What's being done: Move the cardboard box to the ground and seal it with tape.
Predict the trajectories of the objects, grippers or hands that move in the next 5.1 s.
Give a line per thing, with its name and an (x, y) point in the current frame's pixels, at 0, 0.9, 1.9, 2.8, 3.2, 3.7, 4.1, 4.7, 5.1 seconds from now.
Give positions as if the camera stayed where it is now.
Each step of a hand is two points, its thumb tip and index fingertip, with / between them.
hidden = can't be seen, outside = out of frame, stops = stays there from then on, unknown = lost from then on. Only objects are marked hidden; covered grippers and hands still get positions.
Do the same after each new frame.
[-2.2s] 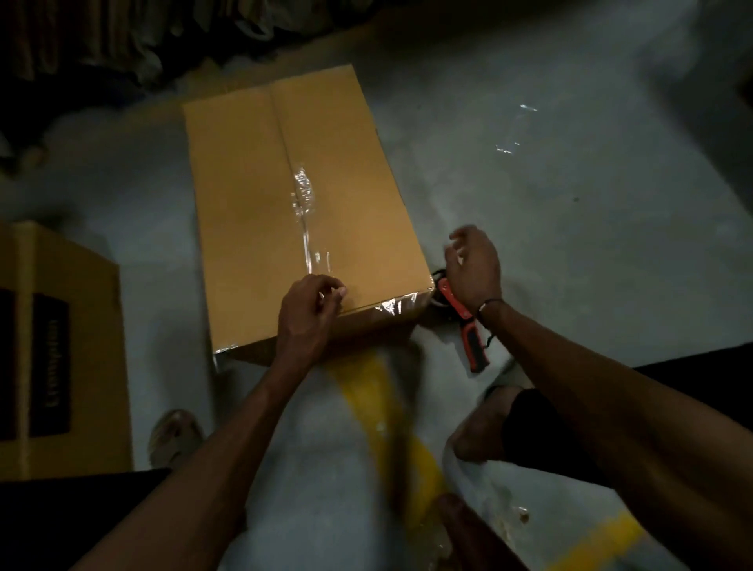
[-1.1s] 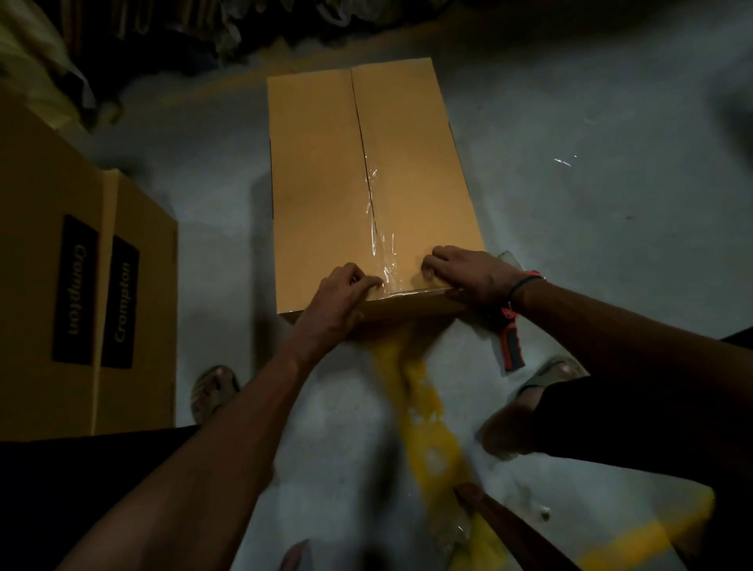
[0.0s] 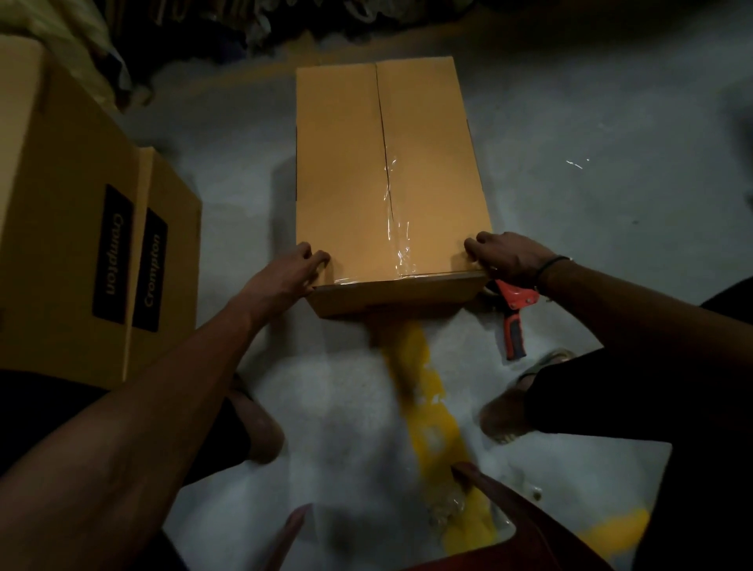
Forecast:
left hand: (313, 290)/(326, 255) (308, 294)/(312, 266) (344, 301)/(306, 257) (351, 301)/(313, 251) (397, 265)/(312, 244) (325, 272)/(279, 243) (370, 225)/(308, 206) (368, 216)/(334, 199) (398, 208)/(354, 182)
right hand: (487, 267)/(474, 249) (491, 268)/(479, 247) (502, 279)/(509, 252) (495, 269)/(498, 239) (501, 230)/(501, 208) (408, 268)/(435, 229) (408, 231)/(443, 202) (420, 216)/(456, 192) (397, 200)/(446, 178)

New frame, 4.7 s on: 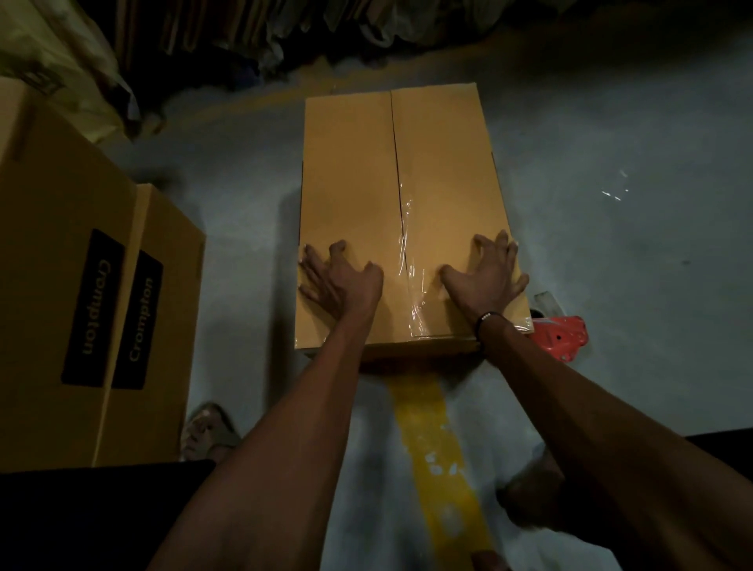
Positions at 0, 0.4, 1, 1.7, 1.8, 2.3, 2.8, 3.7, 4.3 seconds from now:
brown cardboard box with taped seam: (405, 218) (405, 218) (405, 218) (405, 218) (405, 218) (405, 218) (402, 222) (353, 269) (359, 254)
left hand: (379, 264)/(341, 244) (413, 255)/(364, 224) (412, 230)/(369, 211) (391, 232)/(380, 215) (392, 232)/(380, 214) (404, 276)/(370, 228) (379, 342)/(316, 291) (315, 346)/(301, 354) (264, 295)/(185, 290)
right hand: (438, 264)/(480, 237) (411, 247)/(468, 220) (417, 224)/(458, 197) (418, 223)/(454, 203) (418, 224)/(454, 202) (411, 245)/(454, 202) (457, 329)/(527, 288) (439, 335)/(497, 293) (478, 265)/(506, 259)

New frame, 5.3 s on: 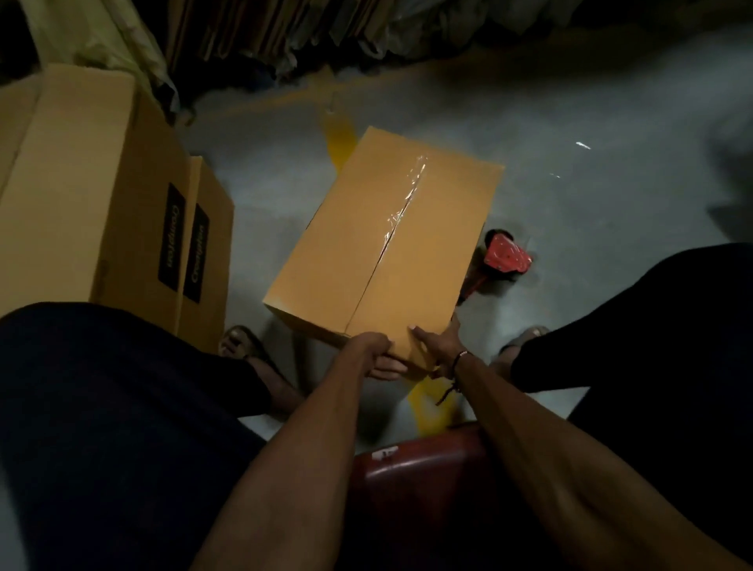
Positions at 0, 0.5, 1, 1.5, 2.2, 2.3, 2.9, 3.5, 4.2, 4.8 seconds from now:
brown cardboard box with taped seam: (388, 245) (397, 225) (393, 211) stops
red tape dispenser: (501, 259) (501, 259) (501, 259) (501, 259) (515, 233) (524, 228) (556, 143) (417, 165) (419, 202) (356, 259)
left hand: (389, 344)/(396, 359) (341, 317)/(329, 319) (351, 309)/(337, 290) (438, 253)/(438, 242) (461, 255)/(457, 240) (457, 257)/(457, 239) (393, 219)/(392, 227) (381, 225)/(397, 231) (362, 260)/(371, 251) (311, 285)/(328, 293)
right hand: (409, 327)/(450, 313) (459, 303)/(482, 299) (465, 287)/(475, 277) (503, 272)/(499, 282) (501, 266)/(492, 276) (515, 255)/(500, 270) (545, 179)/(519, 204) (466, 177)/(443, 244) (470, 197)/(452, 263) (405, 238)/(419, 290)

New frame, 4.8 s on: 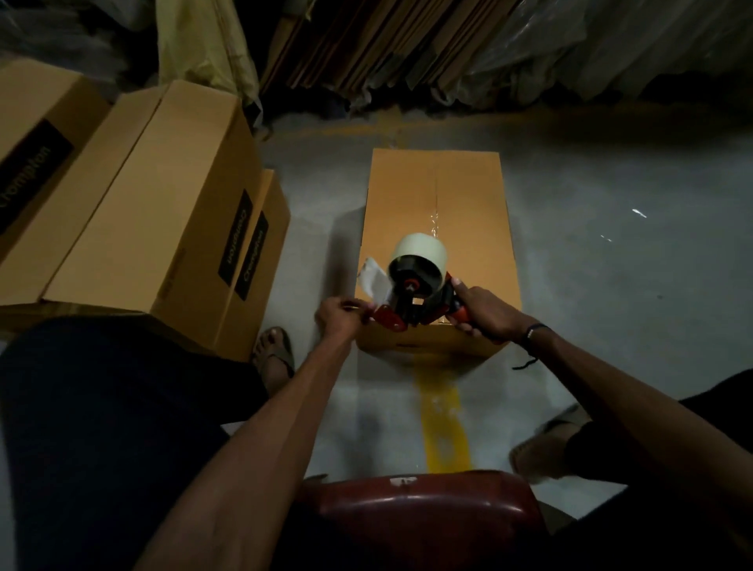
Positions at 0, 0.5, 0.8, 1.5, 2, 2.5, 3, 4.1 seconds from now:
red tape dispenser: (415, 288) (438, 298) (433, 298) (429, 310) (446, 309) (518, 313) (533, 314) (557, 319)
left hand: (354, 303)/(369, 314) (349, 312)/(348, 317) (347, 308)/(346, 315) (336, 316)/(339, 315) (376, 312)/(354, 312) (433, 312)/(440, 309) (482, 328)/(487, 321) (559, 286)/(538, 305)
right hand: (453, 276)/(458, 328) (471, 288)/(483, 335) (466, 288)/(480, 335) (463, 293)/(475, 321) (477, 296)/(488, 306) (552, 300)/(564, 319) (571, 298)/(575, 326) (588, 306)/(608, 338)

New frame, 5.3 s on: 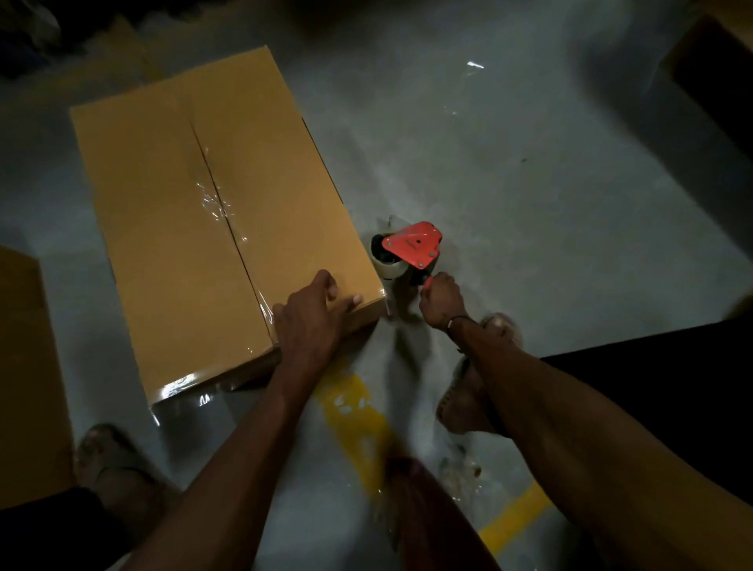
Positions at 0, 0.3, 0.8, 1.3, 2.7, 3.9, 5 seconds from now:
red tape dispenser: (409, 253) (401, 260) (389, 305) stops
left hand: (357, 290)/(333, 297) (357, 293)/(331, 299) (338, 312)/(323, 309) (267, 351)/(249, 351) (173, 403)/(157, 377) (159, 393)/(157, 394) (238, 352)/(130, 368)
right hand: (423, 293)/(432, 290) (413, 303)/(420, 304) (424, 270)/(443, 264) (299, 342)/(292, 338) (382, 304)/(360, 289) (363, 303)/(380, 303) (281, 332)/(373, 256)

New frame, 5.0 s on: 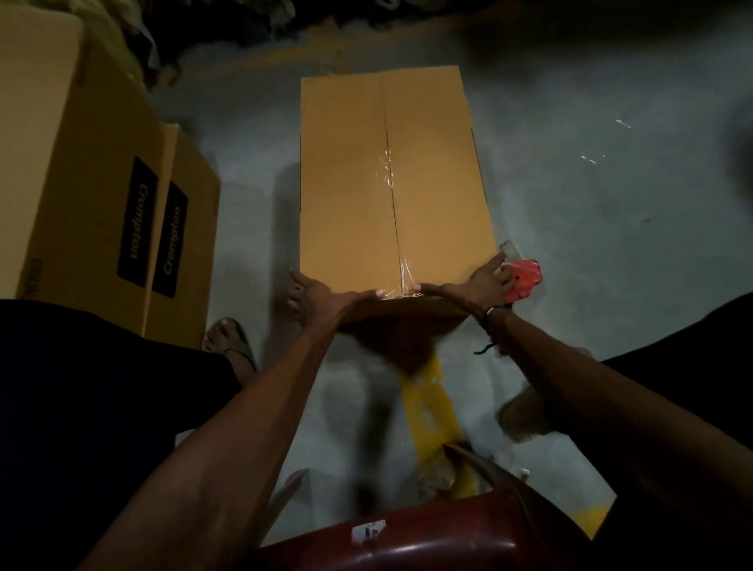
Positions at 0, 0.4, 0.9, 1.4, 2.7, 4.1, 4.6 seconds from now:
brown cardboard box with taped seam: (394, 191) (394, 191) (394, 191) (394, 191) (394, 191) (392, 192) (387, 141)
left hand: (378, 290)/(290, 276) (357, 283)/(290, 280) (391, 286)/(294, 268) (328, 270)/(298, 275) (318, 302)/(299, 283) (326, 194)/(306, 198) (291, 148)/(281, 171)
right hand: (419, 284)/(503, 253) (421, 284)/(503, 255) (412, 280)/(502, 255) (424, 281)/(501, 259) (473, 291)/(485, 267) (457, 189)/(474, 189) (479, 138)/(495, 121)

